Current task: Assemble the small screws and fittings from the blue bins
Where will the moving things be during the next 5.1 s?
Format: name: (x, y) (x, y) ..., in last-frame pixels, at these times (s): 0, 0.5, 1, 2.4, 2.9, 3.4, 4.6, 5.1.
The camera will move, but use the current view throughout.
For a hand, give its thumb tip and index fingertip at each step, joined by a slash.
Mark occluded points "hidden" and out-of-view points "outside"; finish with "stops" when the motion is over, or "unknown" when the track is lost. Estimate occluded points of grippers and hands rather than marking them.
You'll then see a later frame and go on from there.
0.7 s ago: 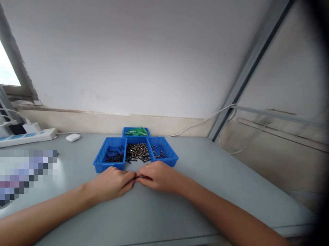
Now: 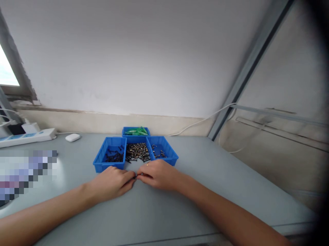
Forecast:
left hand: (133, 180)/(130, 183) (136, 177)/(133, 180) (136, 180)/(135, 181) (133, 177)/(129, 180) (134, 180)/(131, 182) (132, 179)/(130, 182) (131, 177)/(130, 180) (116, 154)/(114, 157)
right hand: (139, 178)/(141, 179) (140, 176)/(141, 179) (139, 178)/(143, 181) (140, 177)/(141, 178) (139, 179)/(143, 182) (137, 179)/(141, 180) (140, 176)/(139, 177) (137, 179)/(133, 169)

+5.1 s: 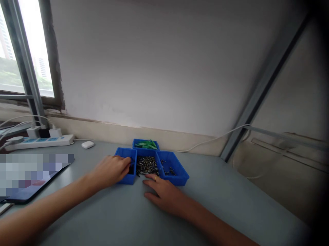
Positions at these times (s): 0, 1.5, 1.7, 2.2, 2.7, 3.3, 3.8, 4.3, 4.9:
left hand: (128, 166)/(126, 169) (139, 195)/(137, 196) (139, 195)/(136, 197) (139, 194)/(136, 196) (141, 193)/(136, 196) (140, 192)/(135, 196) (141, 192)/(137, 195) (144, 191)/(141, 192) (141, 201)/(138, 207)
right hand: (147, 195)/(142, 184) (150, 193)/(147, 195) (150, 192)/(149, 194) (148, 189)/(151, 195) (150, 191)/(151, 195) (148, 190)/(151, 195) (149, 190)/(149, 191) (148, 189)/(152, 196) (149, 195)/(149, 200)

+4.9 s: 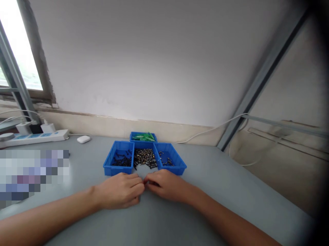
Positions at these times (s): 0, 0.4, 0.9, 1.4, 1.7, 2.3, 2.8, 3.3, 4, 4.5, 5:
left hand: (139, 191)/(136, 197) (137, 189)/(136, 192) (138, 189)/(137, 191) stops
right hand: (147, 186)/(147, 190) (148, 187)/(151, 191) (143, 195)/(148, 194) (149, 185)/(151, 189) (150, 183)/(150, 185) (150, 185)/(150, 185) (149, 185)/(150, 185) (146, 186)/(149, 188) (147, 185)/(151, 188) (150, 186)/(149, 185) (150, 185)/(149, 183)

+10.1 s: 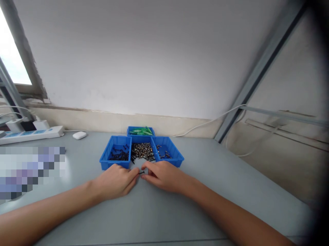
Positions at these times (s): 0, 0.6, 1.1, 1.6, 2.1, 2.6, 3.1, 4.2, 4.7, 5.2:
left hand: (136, 177)/(133, 179) (136, 177)/(132, 179) (138, 177)/(133, 178) (138, 177)/(132, 180) (138, 176)/(132, 179) (137, 176)/(133, 178) (136, 175)/(132, 177) (140, 179)/(135, 180) (137, 178)/(134, 181) (120, 151)/(116, 154)
right hand: (144, 176)/(144, 173) (144, 175)/(146, 175) (146, 175)/(147, 176) (145, 174)/(147, 174) (144, 176)/(149, 177) (144, 175)/(144, 171) (144, 174)/(148, 176) (143, 180)/(146, 183) (144, 178)/(146, 178) (146, 176)/(141, 169)

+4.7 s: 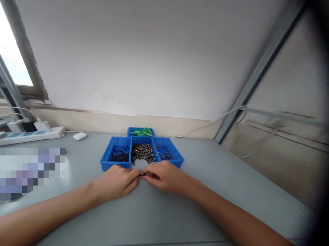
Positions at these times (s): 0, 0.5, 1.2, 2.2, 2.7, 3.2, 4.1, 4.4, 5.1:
small black screw: hidden hidden hidden (134, 168) (138, 174) (141, 174) (143, 176) (143, 174) (144, 177)
left hand: (137, 179)/(134, 182) (120, 152)/(116, 155) (135, 188)/(130, 188) (130, 178)/(127, 179) (134, 177)/(134, 178) (137, 179)/(136, 180) (139, 175)/(141, 174) (136, 177)/(136, 177) (139, 180)/(141, 179)
right hand: (144, 180)/(146, 180) (146, 177)/(142, 170) (144, 177)/(139, 168) (139, 176)/(134, 174) (143, 175)/(143, 179) (143, 177)/(145, 181) (142, 179)/(143, 182) (146, 178)/(149, 181) (145, 181)/(145, 185)

